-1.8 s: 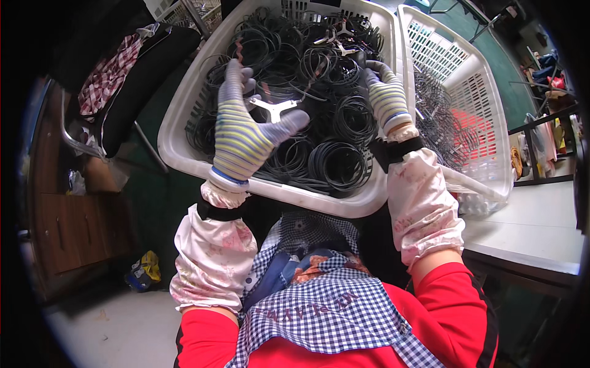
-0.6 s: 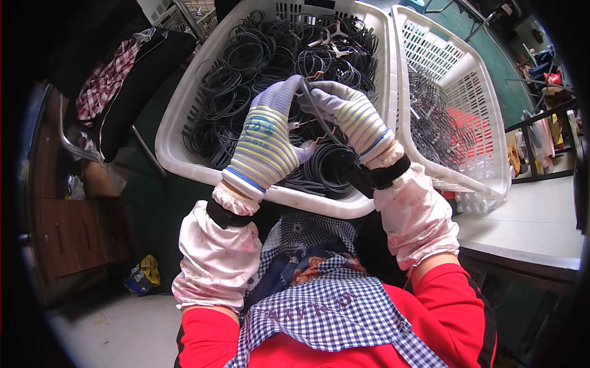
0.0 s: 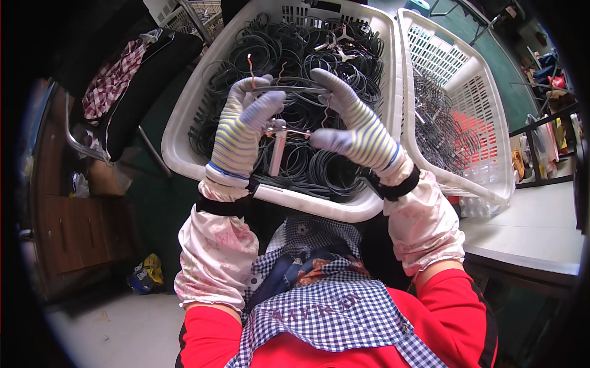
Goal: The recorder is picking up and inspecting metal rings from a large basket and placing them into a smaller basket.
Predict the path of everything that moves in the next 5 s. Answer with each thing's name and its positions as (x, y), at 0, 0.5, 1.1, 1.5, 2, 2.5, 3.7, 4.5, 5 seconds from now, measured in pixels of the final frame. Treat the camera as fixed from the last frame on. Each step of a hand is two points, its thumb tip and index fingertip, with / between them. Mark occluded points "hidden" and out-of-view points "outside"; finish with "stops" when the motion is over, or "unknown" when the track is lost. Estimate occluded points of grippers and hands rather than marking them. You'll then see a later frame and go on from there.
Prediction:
three-pronged metal rack with handle: (281, 127) (287, 124) (298, 111) (297, 111) (295, 107) (291, 111) (274, 108) (255, 100) (259, 105)
dark metal ring: (288, 88) (289, 85) (299, 71) (301, 70) (297, 90) (287, 96) (276, 87) (253, 91) (257, 93)
left hand: (279, 96)/(269, 80) (259, 95)/(276, 86) (276, 100)/(273, 76) (262, 103)/(263, 71) (272, 95)/(272, 73) (278, 105)/(277, 86) (267, 97)/(293, 91) (241, 93)/(265, 85) (243, 88)/(261, 84)
right hand: (319, 129)/(320, 69) (312, 148)/(318, 77) (324, 121)/(331, 71) (323, 124)/(331, 71) (324, 117)/(323, 83) (318, 111)/(313, 95) (304, 119)/(321, 69) (329, 119)/(329, 107) (307, 165)/(316, 158)

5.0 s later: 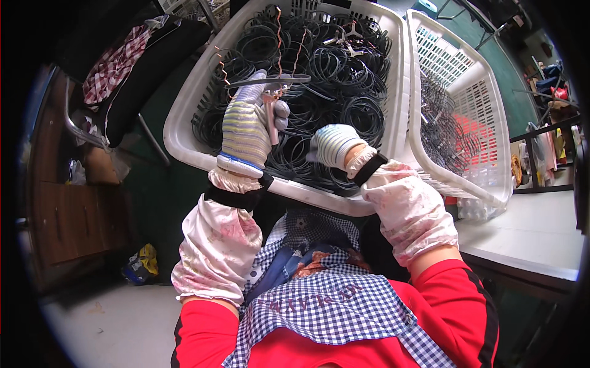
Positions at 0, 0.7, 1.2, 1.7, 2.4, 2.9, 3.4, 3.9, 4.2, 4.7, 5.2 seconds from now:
three-pronged metal rack with handle: (270, 94) (290, 98) (322, 114) (330, 120) (329, 116) (314, 109) (303, 100) (302, 101) (301, 101) (301, 102) (294, 102)
dark metal ring: (269, 81) (290, 98) (319, 121) (329, 124) (328, 121) (322, 114) (302, 94) (302, 96) (301, 96) (302, 98) (298, 93)
dark metal ring: (313, 161) (355, 92) (366, 99) (365, 103) (354, 94) (336, 98) (307, 61) (308, 66) stops
left hand: (256, 75)/(273, 73) (293, 93)/(265, 59) (322, 115)/(313, 70) (325, 120)/(324, 79) (322, 121)/(318, 80) (318, 118)/(306, 78) (288, 79)/(316, 81) (288, 80)/(314, 85) (285, 81)/(314, 86) (287, 85)/(316, 89) (282, 85)/(314, 86)
right hand: (312, 158)/(321, 151) (391, 74)/(375, 65) (395, 74)/(378, 68) (392, 76)/(364, 73) (341, 103)/(360, 98) (335, 111)/(344, 88) (338, 107)/(341, 90) (337, 112)/(354, 64) (334, 112)/(351, 71) (331, 114)/(349, 72) (328, 115)/(350, 68)

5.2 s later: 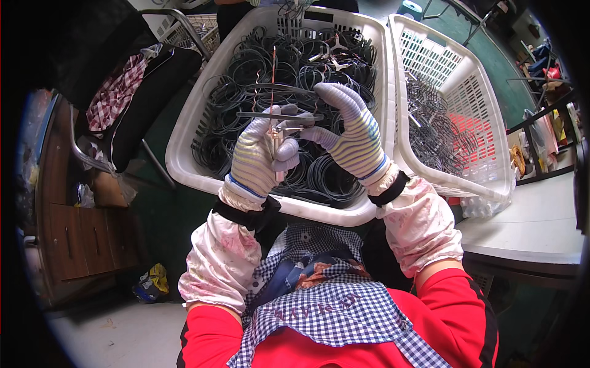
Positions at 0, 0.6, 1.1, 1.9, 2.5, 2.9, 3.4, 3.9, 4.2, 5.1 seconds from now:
three-pronged metal rack with handle: (276, 124) (289, 126) (284, 125) (298, 122) (257, 120) (258, 122) (257, 123) (249, 124) (252, 123) (278, 129)
dark metal ring: (278, 116) (289, 119) (280, 116) (300, 123) (257, 117) (261, 116) (255, 115) (249, 117) (251, 117) (273, 131)
dark metal ring: (280, 90) (286, 95) (280, 98) (306, 108) (256, 103) (262, 100) (254, 102) (249, 103) (250, 104) (282, 116)
dark metal ring: hidden hidden hidden hidden hidden hidden hidden hidden (320, 190) (332, 105)
left hand: (263, 110)/(293, 108) (277, 110)/(284, 105) (269, 110)/(271, 103) (295, 128)/(277, 99) (241, 108)/(254, 99) (245, 108)/(285, 109) (245, 112)/(266, 104) (237, 114)/(264, 105) (242, 115)/(265, 115) (265, 121)/(255, 110)
right hand: (307, 133)/(320, 87) (299, 154)/(319, 83) (299, 145)/(317, 87) (296, 139)/(303, 110) (322, 111)/(319, 103) (295, 133)/(304, 90) (301, 148)/(299, 138) (321, 170)/(320, 166) (309, 194)/(310, 187) (353, 103)/(332, 115)

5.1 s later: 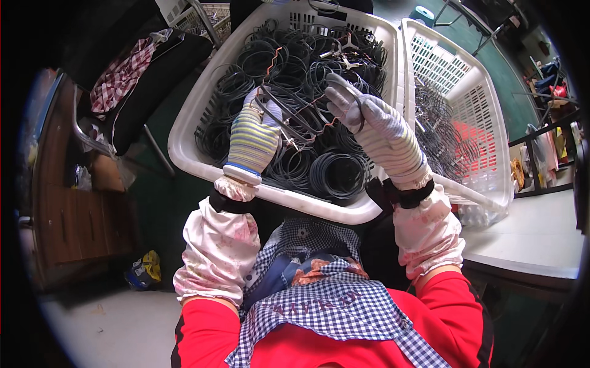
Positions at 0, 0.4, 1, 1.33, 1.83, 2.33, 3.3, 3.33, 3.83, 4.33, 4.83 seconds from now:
three-pronged metal rack with handle: (286, 121) (304, 121) (318, 124) (321, 124) (317, 127) (297, 119) (301, 119) (301, 119) (299, 115) stops
dark metal ring: (281, 123) (298, 126) (316, 133) (320, 135) (318, 136) (289, 125) (295, 127) (294, 127) (296, 119) (297, 116) (296, 109)
dark metal ring: (291, 109) (313, 117) (326, 122) (325, 123) (326, 126) (299, 104) (303, 104) (303, 105) (300, 102) (301, 101) (300, 97)
dark metal ring: (347, 101) (339, 94) (351, 102) (354, 114) (330, 107) (305, 90) (310, 91) (309, 91) (307, 88) stops
left hand: (274, 113)/(265, 101) (289, 108)/(282, 81) (305, 113)/(306, 83) (309, 117)/(309, 86) (317, 128)/(302, 84) (287, 103)/(288, 96) (295, 103)/(309, 112) (295, 101)/(308, 110) (290, 99)/(308, 110) (290, 101)/(301, 102) (287, 108)/(300, 109)
right hand: (368, 101)/(346, 111) (360, 97)/(343, 89) (375, 93)/(353, 80) (375, 103)/(355, 93) (344, 129)/(333, 121) (341, 143)/(343, 86) (336, 140)/(328, 135) (338, 139)/(329, 136) (335, 130)/(330, 126) (320, 144)/(339, 87) (320, 138)/(335, 101)

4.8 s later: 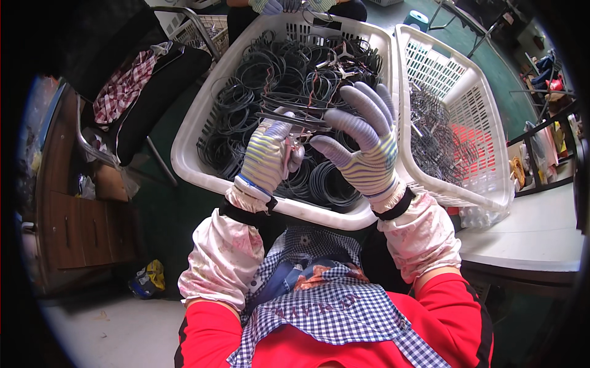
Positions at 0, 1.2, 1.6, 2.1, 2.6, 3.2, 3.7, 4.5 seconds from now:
three-pronged metal rack with handle: (295, 121) (290, 131) (269, 129) (271, 140) (291, 156) (310, 173) (249, 117) (261, 109)
dark metal ring: (293, 120) (288, 133) (267, 125) (269, 141) (291, 161) (308, 181) (247, 115) (262, 111)
dark metal ring: (297, 108) (292, 119) (266, 112) (270, 123) (293, 142) (314, 166) (250, 97) (259, 99)
dark metal ring: (299, 98) (293, 107) (266, 98) (270, 109) (296, 127) (316, 152) (252, 82) (256, 88)
dark metal ring: hidden hidden hidden hidden hidden hidden (349, 131) (351, 100)
left hand: (285, 119)/(297, 119) (277, 122)/(299, 125) (269, 117)/(303, 116) (288, 141)/(311, 135) (301, 148)/(314, 154) (317, 185)/(326, 168) (242, 114)/(266, 117) (249, 111)/(271, 116)
right hand: (316, 146)/(328, 111) (333, 142)/(344, 114) (353, 118)/(355, 102) (346, 113)/(346, 99) (332, 94)/(320, 90) (310, 100)/(301, 100) (352, 133)/(353, 127) (350, 104)/(352, 102)

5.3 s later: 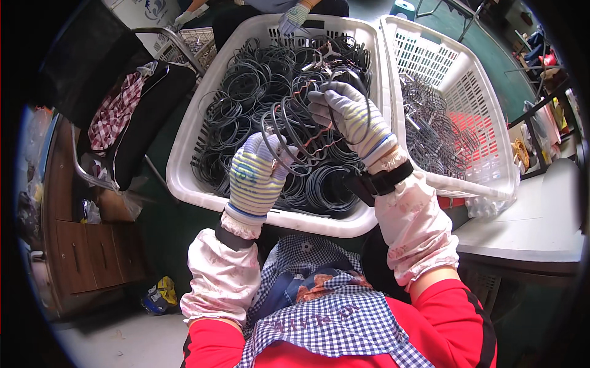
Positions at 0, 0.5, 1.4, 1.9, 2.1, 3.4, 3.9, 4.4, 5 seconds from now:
three-pronged metal rack with handle: (291, 136) (296, 141) (284, 133) (291, 132) (288, 131) (257, 128) (238, 125) (243, 121) (243, 126)
dark metal ring: (281, 147) (286, 150) (275, 141) (281, 140) (279, 140) (258, 140) (238, 127) (243, 128) (244, 132)
dark metal ring: (295, 133) (298, 138) (286, 131) (292, 130) (290, 129) (259, 124) (236, 112) (241, 111) (243, 117)
dark metal ring: (305, 124) (308, 129) (295, 123) (300, 122) (297, 121) (260, 109) (234, 100) (240, 97) (242, 107)
dark metal ring: (348, 112) (334, 123) (306, 114) (310, 106) (307, 105) (261, 99) (233, 88) (239, 87) (242, 95)
dark metal ring: hidden hidden hidden hidden hidden hidden (342, 173) (332, 155) (309, 126)
left hand: (292, 149)/(283, 144) (293, 152)/(288, 144) (283, 144)/(276, 139) (285, 143)/(278, 136) (285, 144)/(277, 137) (249, 138)/(260, 140) (227, 127)/(242, 129) (231, 129)/(244, 128) (232, 133)/(243, 132)
right hand: (329, 92)/(323, 87) (309, 107)/(302, 101) (316, 109)/(304, 116) (306, 115)/(317, 115) (307, 116)/(316, 116) (331, 102)/(325, 85) (346, 169)/(340, 163) (325, 134)/(321, 129) (320, 131)/(320, 118)

